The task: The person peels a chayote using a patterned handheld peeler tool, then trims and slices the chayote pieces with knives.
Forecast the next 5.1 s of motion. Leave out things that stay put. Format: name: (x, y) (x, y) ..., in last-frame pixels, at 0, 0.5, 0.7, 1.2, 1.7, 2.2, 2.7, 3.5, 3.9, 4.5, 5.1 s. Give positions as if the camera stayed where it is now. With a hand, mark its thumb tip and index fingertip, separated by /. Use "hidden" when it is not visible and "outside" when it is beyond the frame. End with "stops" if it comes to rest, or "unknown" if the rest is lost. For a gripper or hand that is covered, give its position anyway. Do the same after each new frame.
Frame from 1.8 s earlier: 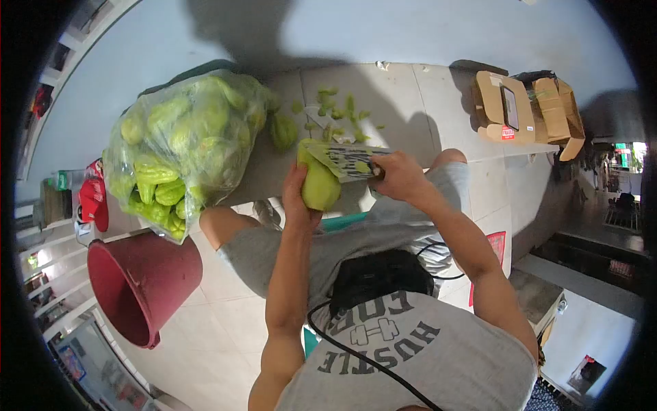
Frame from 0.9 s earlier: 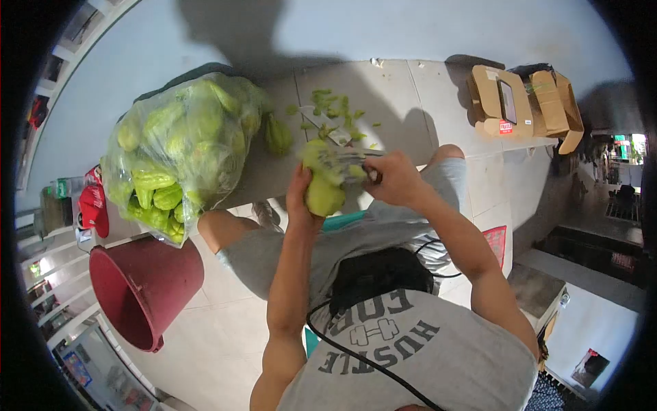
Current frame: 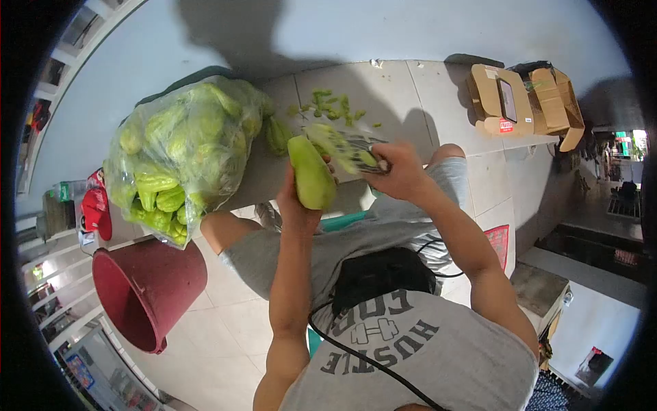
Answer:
green chayote: (312, 174) (306, 171) (306, 170) (310, 170) (311, 169) (311, 177) (321, 192) (297, 178) (297, 178) (297, 175) (301, 184)
zebra-patterned cleaver knife: (346, 150) (314, 206) (311, 207) (318, 200) (331, 189) (342, 186) (342, 167) (340, 135) (311, 218) (319, 201) (332, 185)
left hand: (286, 164)/(309, 150) (282, 162)/(308, 155) (285, 165)/(309, 159) (289, 168)/(313, 163) (290, 170)/(312, 159) (288, 170)/(308, 158) (294, 172)/(314, 159) (270, 167)/(299, 150) (270, 166)/(308, 165) (271, 173)/(297, 169) (276, 170)/(299, 160)
right hand: (366, 169)/(370, 159) (345, 208)/(348, 200) (347, 204)/(350, 198) (353, 208)/(356, 200) (363, 201)/(367, 194) (371, 199)/(368, 186) (364, 192)/(367, 181) (368, 168)/(374, 161) (342, 218)/(346, 214) (350, 205)/(352, 199) (359, 200)/(362, 190)

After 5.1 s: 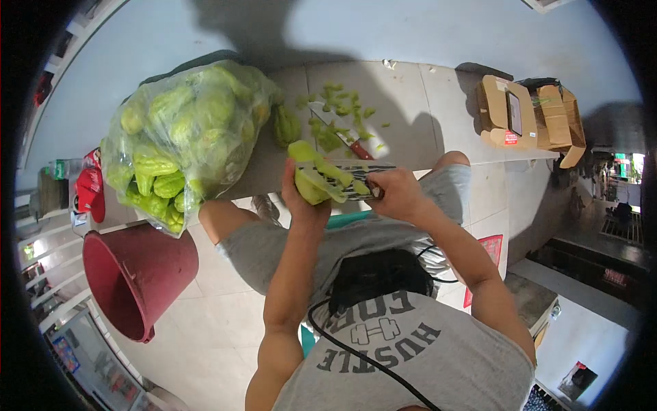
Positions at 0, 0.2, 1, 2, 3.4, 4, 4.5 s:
green chayote: (310, 179) (316, 160) (327, 181) (304, 166) (308, 168) (309, 180) (315, 184)
zebra-patterned cleaver knife: (342, 183) (336, 191) (347, 135) (335, 187) (330, 201) (352, 185) (352, 176)
left hand: (285, 163)/(310, 155) (292, 166)/(316, 155) (301, 169)/(328, 149) (282, 164)/(308, 157) (282, 162)/(316, 153) (284, 163)/(310, 149) (287, 167)/(308, 147)
right hand: (368, 200)/(371, 190) (368, 203)/(371, 191) (377, 173)/(380, 164) (363, 199)/(365, 189) (367, 213)/(366, 202) (377, 201)/(379, 189) (376, 198)/(379, 187)

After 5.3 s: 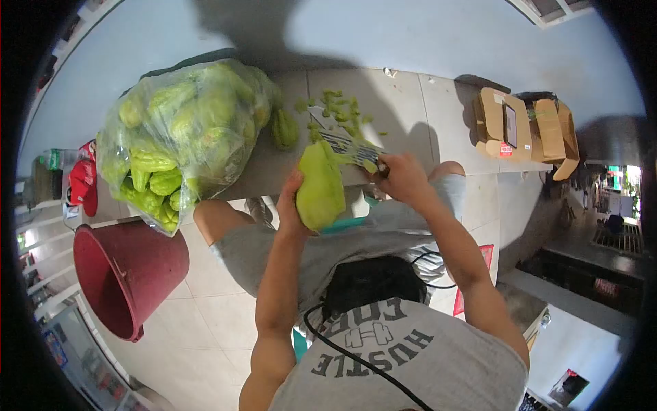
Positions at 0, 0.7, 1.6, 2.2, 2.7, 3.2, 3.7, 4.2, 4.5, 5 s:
green chayote: (320, 187) (311, 170) (300, 162) (304, 165) (300, 170) (317, 179) (316, 182) (299, 164) (294, 161) (288, 161)
zebra-patterned cleaver knife: (347, 147) (349, 135) (322, 196) (340, 179) (341, 180) (343, 150) (339, 149) (349, 140) (331, 189) (325, 175)
left hand: (291, 169)/(317, 155) (290, 153)/(320, 140) (274, 157)/(306, 146) (283, 157)/(308, 143) (281, 160)/(305, 143) (294, 163)/(319, 149) (292, 164)/(320, 150) (276, 154)/(296, 140) (275, 154)/(296, 145) (269, 157)/(289, 146)
right hand: (374, 177)/(378, 169) (374, 163)/(380, 160) (355, 202)/(357, 196) (373, 196)/(373, 186) (367, 198)/(370, 188) (370, 182)/(373, 172) (368, 179)/(368, 169) (369, 173)/(377, 167) (356, 201)/(359, 195) (353, 189)/(354, 181)

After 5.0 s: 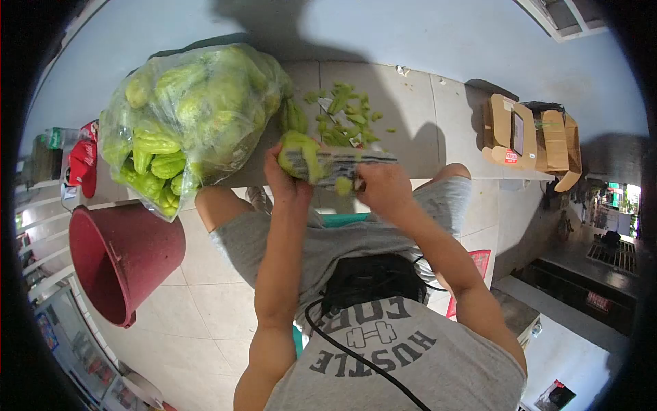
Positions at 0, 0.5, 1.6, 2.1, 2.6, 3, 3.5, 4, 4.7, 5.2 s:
green chayote: (298, 151) (307, 148) (309, 163) (308, 151) (310, 146) (314, 143) (316, 149) (326, 165) (303, 152) (308, 147)
zebra-patterned cleaver knife: (334, 167) (343, 176) (339, 162) (355, 127) (329, 178) (336, 176) (343, 172) (355, 137) (340, 161) (327, 180)
left hand: (278, 145)/(300, 136) (288, 143)/(310, 133) (294, 150)/(310, 137) (287, 146)/(306, 131) (291, 148)/(312, 139) (300, 148)/(313, 128) (303, 148)/(314, 128) (311, 154)/(319, 131) (286, 141)/(305, 135) (289, 142)/(310, 140)
right hand: (361, 184)/(364, 176) (369, 195)/(374, 186) (371, 181)/(375, 172) (375, 159)/(381, 155) (359, 193)/(362, 182) (368, 193)/(372, 184) (374, 191)/(377, 180) (374, 167)/(378, 161) (365, 182)/(369, 173) (361, 196)/(362, 187)

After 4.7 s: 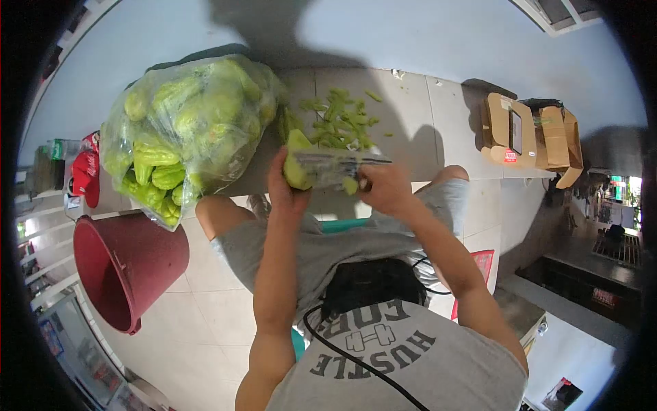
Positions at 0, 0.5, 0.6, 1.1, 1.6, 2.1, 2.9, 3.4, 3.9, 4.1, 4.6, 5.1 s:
green chayote: (298, 161) (303, 156) (302, 154) (310, 176) (317, 177) (304, 154) (295, 159) (305, 160) (303, 161) (301, 161) (298, 160) (307, 160)
zebra-patterned cleaver knife: (336, 169) (323, 188) (328, 181) (338, 170) (346, 155) (340, 173) (370, 136) (342, 166) (323, 178) (319, 176) (327, 174) (333, 174)
left hand: (281, 150)/(300, 144) (284, 152)/(304, 148) (282, 154)/(302, 149) (288, 156)/(304, 143) (299, 157)/(314, 146) (284, 148)/(297, 133) (264, 152)/(293, 135) (284, 145)/(295, 141) (282, 144)/(296, 142) (279, 145)/(292, 145) (280, 144)/(278, 140) (281, 141)/(291, 139)
right hand: (361, 188)/(365, 179) (356, 203)/(357, 193) (360, 198)/(362, 189) (365, 192)/(368, 181) (374, 176)/(377, 169) (369, 190)/(375, 178) (378, 176)/(390, 177) (349, 205)/(361, 199) (332, 209)/(342, 203) (328, 207)/(341, 205) (336, 206)/(346, 205) (341, 210)/(352, 208)

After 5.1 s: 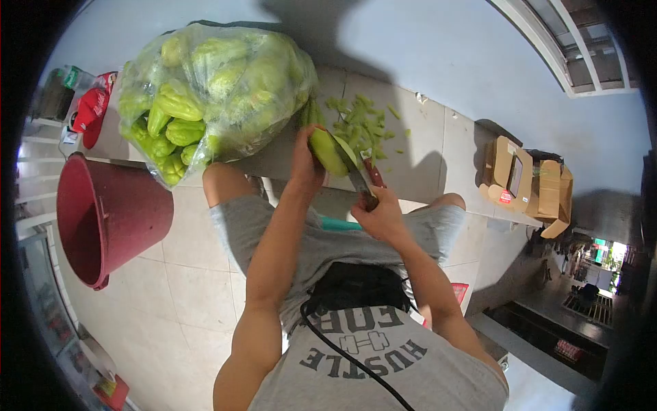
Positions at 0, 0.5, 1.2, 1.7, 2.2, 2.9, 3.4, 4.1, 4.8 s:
green chayote: (331, 153) (329, 164) (340, 170) (349, 162) (351, 170) (335, 167) (337, 166) (346, 127) (319, 134)
zebra-patterned cleaver knife: (354, 172) (352, 174) (350, 168) (352, 158) (341, 169) (352, 185) (348, 170) (378, 168) (329, 176)
left hand: (311, 129)/(320, 129) (311, 133)/(319, 137) (321, 136)/(328, 142) (316, 141)/(323, 143) (347, 150)/(325, 142) (344, 168)/(335, 170) (328, 158)/(334, 155) (308, 110)/(353, 103) (286, 120)/(318, 112)
right hand: (354, 207)/(364, 207) (353, 214)/(362, 215) (351, 211)/(359, 208) (356, 196)/(363, 194) (352, 199)/(357, 196) (356, 202)/(358, 194) (360, 198)/(364, 188) (378, 209)/(386, 208) (352, 208)/(360, 200)

